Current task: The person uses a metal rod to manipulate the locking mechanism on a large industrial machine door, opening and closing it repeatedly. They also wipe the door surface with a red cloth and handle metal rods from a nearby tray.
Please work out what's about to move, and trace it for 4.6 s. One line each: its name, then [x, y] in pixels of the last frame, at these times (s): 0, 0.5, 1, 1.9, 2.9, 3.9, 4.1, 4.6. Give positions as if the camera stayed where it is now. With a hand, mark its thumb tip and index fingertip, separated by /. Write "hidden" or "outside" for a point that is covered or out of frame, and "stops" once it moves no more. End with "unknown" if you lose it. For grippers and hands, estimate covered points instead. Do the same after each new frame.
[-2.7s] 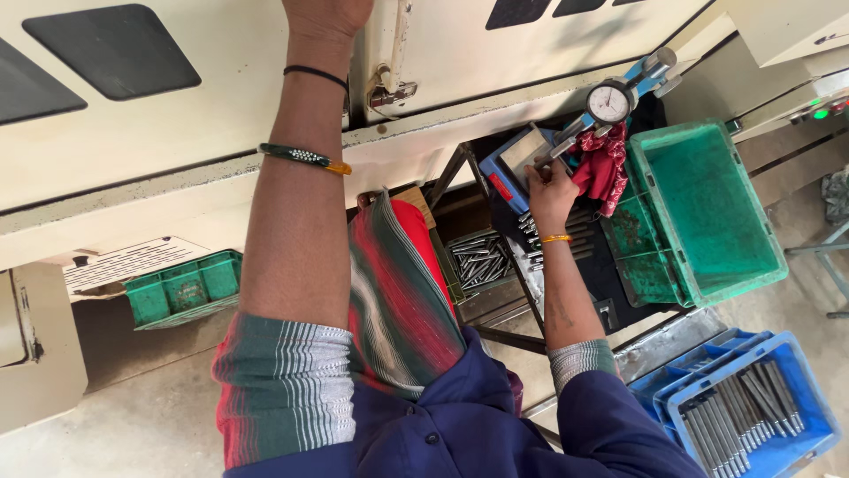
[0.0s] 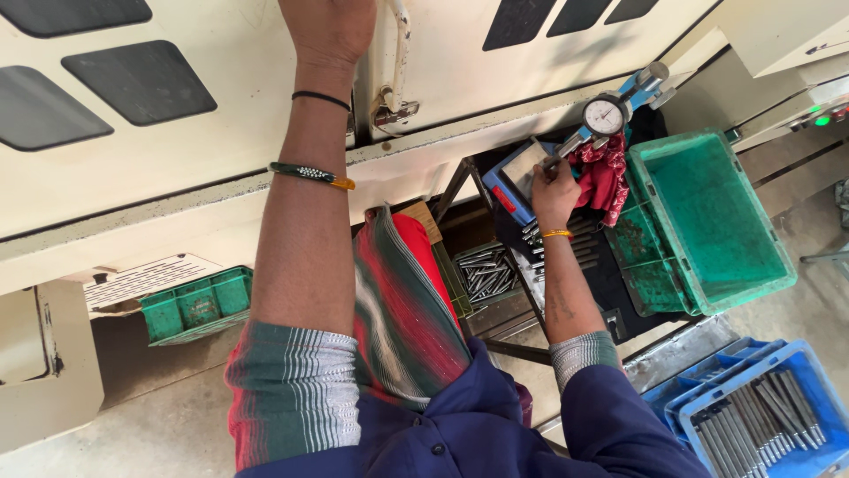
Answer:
shiny machined steel rod: [558, 155] [581, 171] [603, 210] [239, 290] [211, 328] [269, 305] [287, 308] [313, 323]
U-shaped metal snap gauge: [614, 323] [614, 323] [614, 323] [593, 323] [568, 324] [373, 296] [320, 333] [325, 319]
right hand: [537, 166]/[548, 162] [564, 174]/[568, 171] [573, 217]/[566, 219] [572, 322]/[609, 314] [540, 328]/[585, 306] [383, 253]/[371, 272] [318, 271]/[315, 286] [341, 275]/[334, 302]

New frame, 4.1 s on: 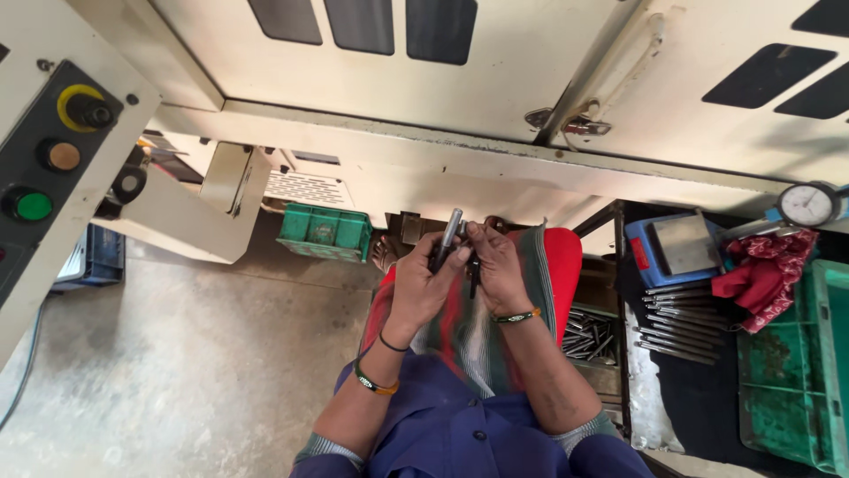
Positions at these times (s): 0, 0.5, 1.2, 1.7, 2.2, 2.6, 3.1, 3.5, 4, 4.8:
shiny machined steel rod: [447, 239] [475, 257] [484, 268] [486, 277] [475, 288] [479, 299] [431, 244] [467, 243] [497, 261] [504, 275]
U-shaped metal snap gauge: [474, 270] [483, 260] [487, 270] [488, 276] [481, 286] [506, 263] [488, 268] [508, 272] [506, 275] [512, 278]
notched flat metal gauge: hidden [493, 295] [504, 302] [504, 307] [508, 297] [511, 289] [514, 279] hidden hidden hidden
left hand: [462, 250]/[456, 243] [465, 266]/[472, 244] [473, 280]/[475, 262] [494, 309]/[475, 264] [496, 312]/[470, 302] [498, 305]/[477, 288] [476, 263]/[461, 268] [469, 261]/[468, 257] [484, 274]/[484, 253] [490, 289]/[491, 269]
right hand: [479, 223]/[466, 237] [495, 236]/[476, 256] [495, 243]/[483, 261] [498, 250]/[485, 267] [484, 257]/[481, 277] [529, 224]/[509, 247] [517, 248]/[501, 254] [520, 243]/[505, 260] [519, 245]/[503, 257] [528, 255]/[508, 264]

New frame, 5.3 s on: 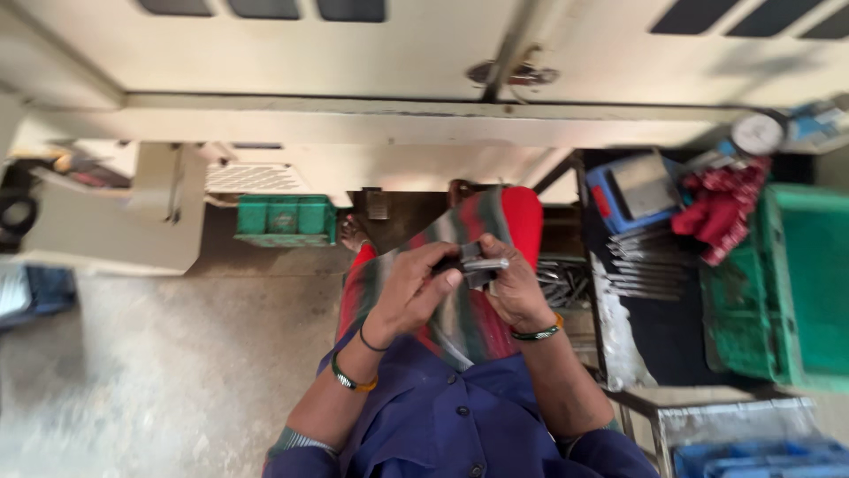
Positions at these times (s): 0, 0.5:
shiny machined steel rod: [474, 264] [453, 260]
U-shaped metal snap gauge: [476, 266] [620, 277]
left hand: [465, 279]/[458, 257] [481, 263]/[456, 285]
right hand: [486, 243]/[472, 244] [608, 285]/[599, 301]

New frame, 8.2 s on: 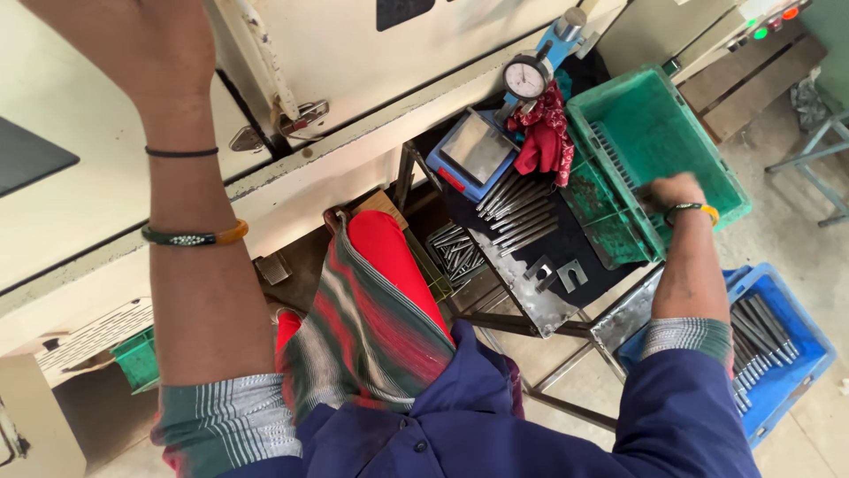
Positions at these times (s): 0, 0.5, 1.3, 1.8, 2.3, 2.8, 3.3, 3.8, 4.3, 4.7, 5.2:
dull steel rod: hidden hidden [512, 202] [518, 182] [277, 44] [253, 18] stops
right hand: [644, 188]/[655, 192] [651, 147]/[660, 148] [509, 185]/[512, 198] [506, 177]/[504, 189] [254, 3]/outside [219, 16]/outside [218, 24]/outside stops

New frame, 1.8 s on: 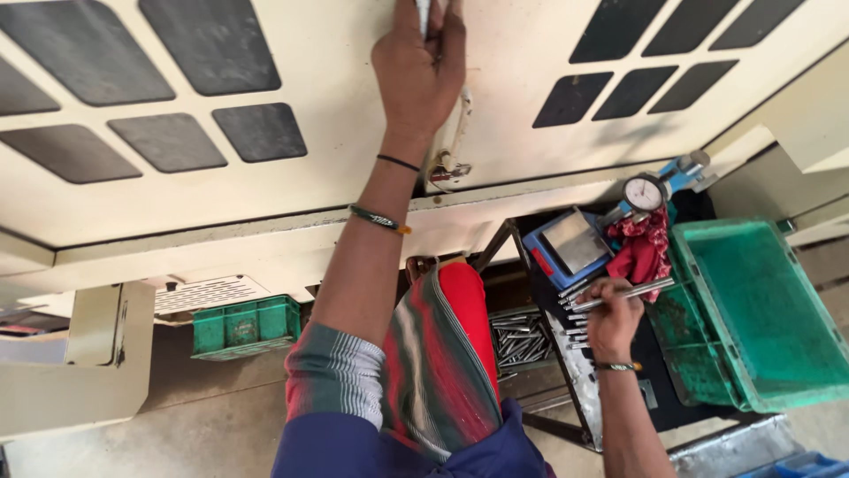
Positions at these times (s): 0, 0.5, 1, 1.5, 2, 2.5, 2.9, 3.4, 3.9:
dull steel rod: [624, 293] [488, 126] [475, 104] stops
left hand: [452, 11]/[438, 14] [448, 19]/[431, 18] [452, 24]/[431, 3] [452, 28]/[433, 14] [454, 34]/[434, 21] stops
right hand: [613, 285]/[607, 295] [491, 97]/[465, 85] [453, 97]/[450, 81] stops

